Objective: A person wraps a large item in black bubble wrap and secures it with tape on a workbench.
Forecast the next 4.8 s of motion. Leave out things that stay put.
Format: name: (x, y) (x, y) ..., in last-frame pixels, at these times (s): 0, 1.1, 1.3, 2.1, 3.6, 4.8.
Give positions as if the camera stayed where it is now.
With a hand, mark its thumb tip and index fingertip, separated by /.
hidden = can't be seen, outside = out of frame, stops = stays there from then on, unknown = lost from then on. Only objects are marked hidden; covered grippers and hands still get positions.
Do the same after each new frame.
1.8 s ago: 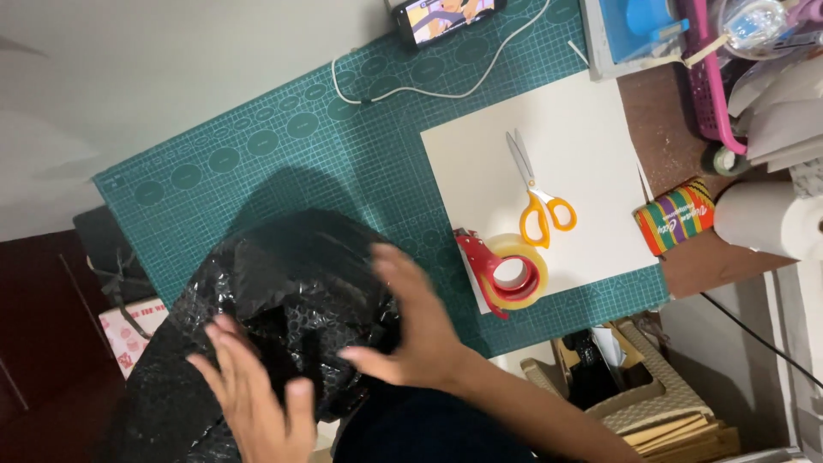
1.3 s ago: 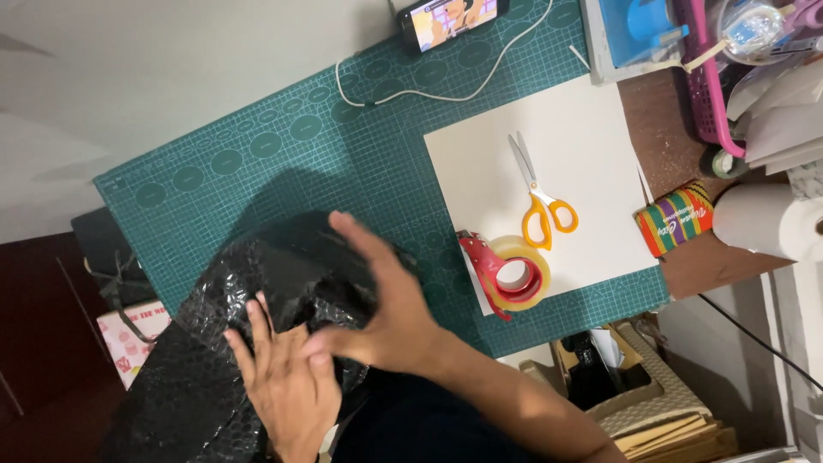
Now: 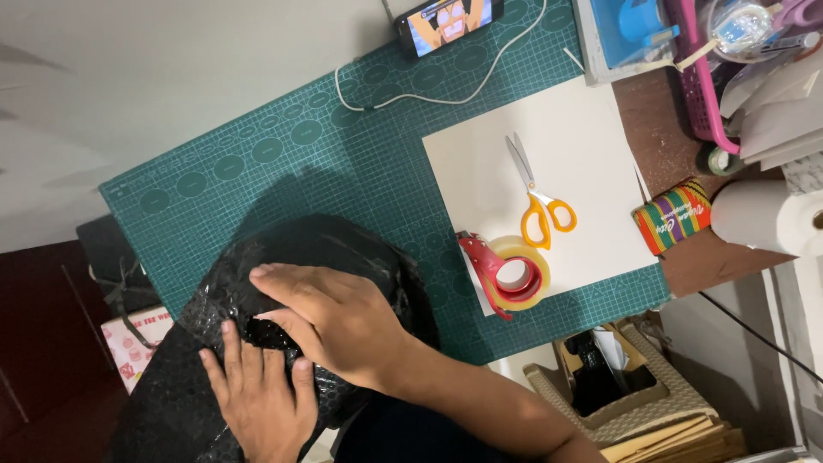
black bubble-wrapped package: (283, 332) (270, 338) (266, 346) (260, 370) (266, 346) (300, 344)
red tape dispenser with clear tape roll: (504, 271) (504, 271) (504, 271) (504, 271) (495, 268) (128, 418)
left hand: (302, 361)/(280, 354) (285, 378)/(237, 342) (290, 369)/(264, 355) (226, 370)/(243, 345) (277, 401)/(256, 366) (312, 451)/(231, 400)
right hand: (265, 311)/(260, 278) (277, 322)/(267, 258) (266, 348)/(238, 308) (272, 359)/(234, 334) (479, 289)/(504, 259) (55, 454)/(94, 383)

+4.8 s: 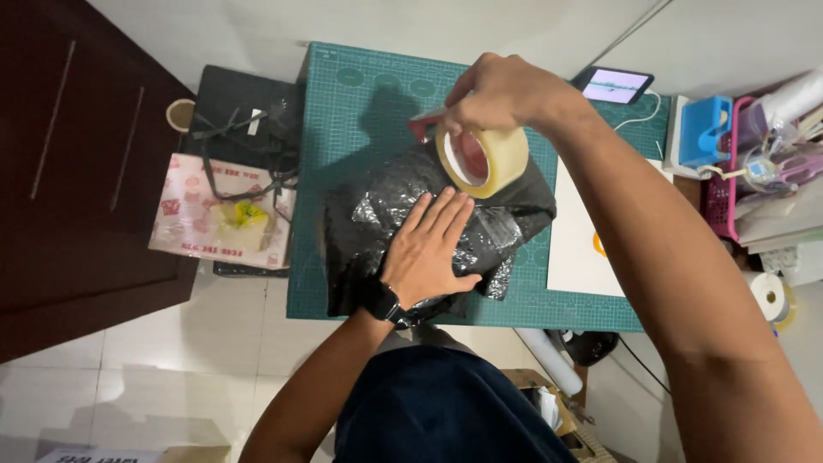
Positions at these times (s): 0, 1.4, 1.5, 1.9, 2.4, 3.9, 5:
black bubble-wrapped package: (435, 229) (472, 228) (454, 225) (457, 223) (453, 221) (474, 199) (474, 199)
red tape dispenser with clear tape roll: (473, 148) (539, 292) (536, 293) (537, 295) (544, 323) (573, 305) (601, 281)
left hand: (482, 278)/(471, 200) (532, 210)/(533, 162) (516, 197)/(515, 151) (520, 237)/(534, 172) (516, 261)/(551, 227) (430, 115)/(424, 124) (598, 220)/(583, 237)
right hand: (458, 130)/(449, 119) (535, 337)/(537, 296) (535, 341)/(536, 299) (529, 334)/(530, 305) (523, 339)/(528, 318) (575, 348)/(571, 298) (588, 317)/(606, 283)

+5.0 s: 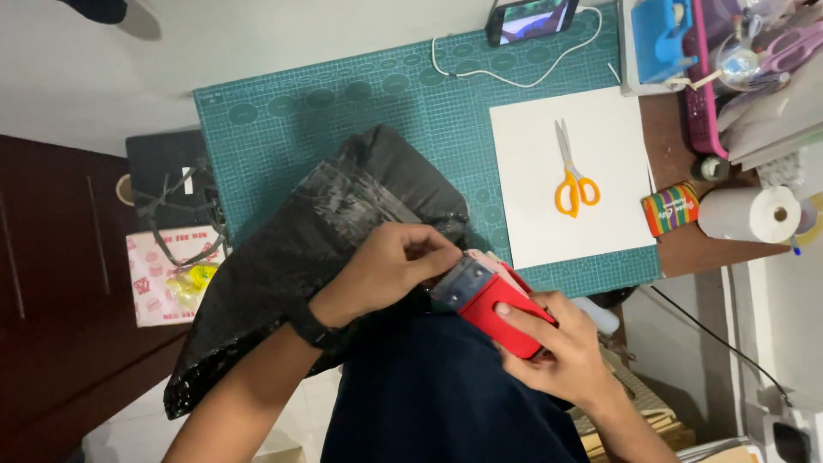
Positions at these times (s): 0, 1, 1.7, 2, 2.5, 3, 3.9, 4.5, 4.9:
black bubble-wrapped package: (332, 247) (332, 247) (356, 244) (357, 245) (361, 245) (344, 262) (352, 264) (355, 255) (354, 239)
red tape dispenser with clear tape roll: (495, 306) (515, 280) (505, 264) (519, 280) (541, 232) (536, 246) stops
left hand: (460, 252)/(463, 264) (335, 88)/(334, 115) (402, 133)/(376, 134) (385, 125)/(351, 120) (338, 152)/(320, 169) (233, 240)/(245, 239) (278, 392)/(304, 350) (286, 378)/(292, 357) (313, 293)/(304, 272)
right hand: (501, 338)/(503, 305) (525, 318)/(519, 273) (517, 283)/(496, 258) (504, 279)/(500, 265) (519, 260)/(525, 230) (422, 273)/(432, 233) (352, 371)/(344, 306) (344, 408)/(310, 349) (348, 304)/(349, 290)

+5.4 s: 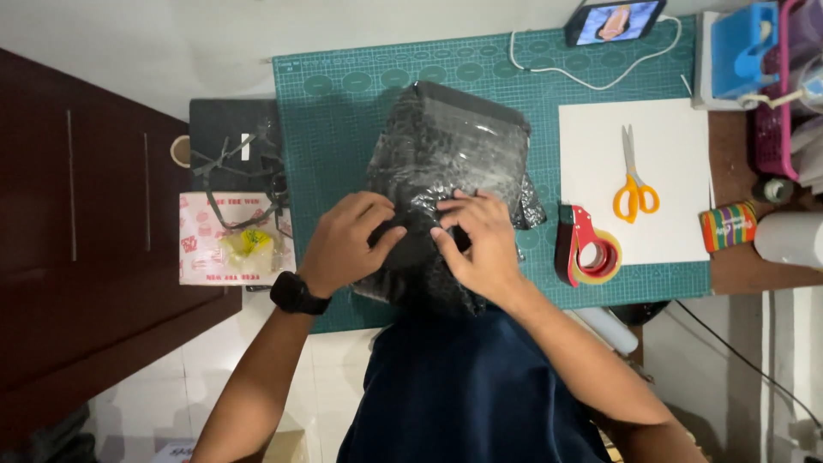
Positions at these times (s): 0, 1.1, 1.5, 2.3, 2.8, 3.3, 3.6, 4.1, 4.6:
black bubble-wrapped package: (444, 190) (440, 197) (441, 230) (451, 229) (431, 231) (411, 250) (408, 254) (428, 231) (438, 231)
red tape dispenser with clear tape roll: (586, 248) (586, 248) (586, 248) (586, 248) (599, 235) (430, 170) (431, 205) (476, 312) (484, 372)
left hand: (405, 229)/(392, 219) (404, 205)/(376, 165) (413, 208)/(420, 154) (423, 248)/(431, 220) (416, 251)/(422, 223) (411, 261)/(418, 223) (411, 261)/(413, 229) (423, 258)/(429, 224) (424, 257)/(432, 225)
right hand: (431, 230)/(443, 231) (429, 220)/(449, 136) (427, 243)/(485, 184) (563, 237)/(572, 228) (625, 257)/(628, 236) (401, 160)/(406, 131) (398, 180)/(406, 162) (467, 361)/(479, 307) (472, 422)/(489, 370)

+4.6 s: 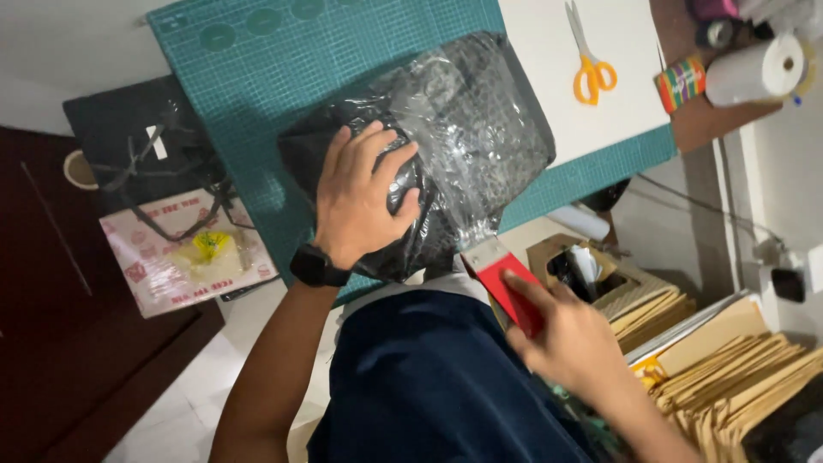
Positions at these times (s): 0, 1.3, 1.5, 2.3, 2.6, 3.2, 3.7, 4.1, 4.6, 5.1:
black bubble-wrapped package: (422, 154) (428, 159) (428, 159) (431, 163) (438, 161) (420, 158) (420, 158) (420, 158) (413, 154) (422, 155)
red tape dispenser with clear tape roll: (508, 286) (451, 304) (476, 322) (513, 293) (514, 309) (460, 334) (447, 341) (452, 321) (466, 313) (488, 318)
left hand: (415, 188)/(414, 149) (409, 214)/(418, 220) (307, 51)/(334, 83) (400, 114)/(380, 83) (409, 106)/(390, 48) (413, 284)/(420, 291) (365, 264)/(394, 290) (289, 80)/(305, 96) (344, 106)/(339, 109) (427, 280)/(431, 265)
right hand: (511, 336)/(512, 283) (459, 353)/(460, 306) (478, 365)/(485, 322) (516, 297)/(489, 269) (500, 323)/(492, 297) (477, 371)/(468, 343) (458, 372)/(454, 346) (447, 367)/(454, 320) (468, 359)/(465, 303) (500, 361)/(486, 306)

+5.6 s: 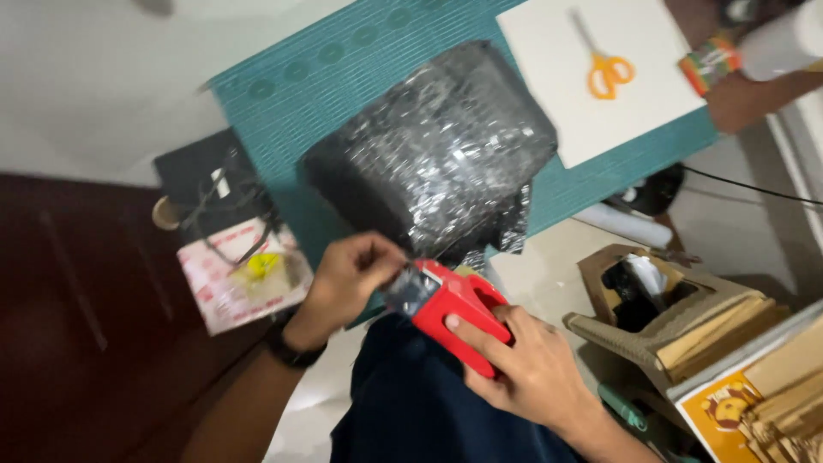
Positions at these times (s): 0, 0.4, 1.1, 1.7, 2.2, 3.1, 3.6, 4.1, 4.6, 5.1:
black bubble-wrapped package: (432, 152) (432, 152) (446, 166) (435, 159) stops
red tape dispenser with clear tape roll: (453, 311) (468, 333) (470, 303) (489, 294) (573, 246) (611, 103) stops
left hand: (399, 261)/(399, 266) (268, 111)/(281, 122) (370, 105)/(369, 104) (482, 255)/(496, 244) (500, 271)/(518, 266) (602, 148)/(604, 107) (650, 128)/(626, 89) (684, 130)/(655, 85) (681, 122)/(667, 82) (671, 119)/(637, 68)
right hand: (466, 361)/(451, 320) (471, 381)/(465, 340) (482, 343)/(471, 305) (476, 316)/(494, 296) (564, 270)/(574, 239) (624, 145)/(616, 126) (648, 128)/(648, 121) (643, 116)/(635, 114) (648, 112)/(631, 122) (654, 112)/(647, 128)

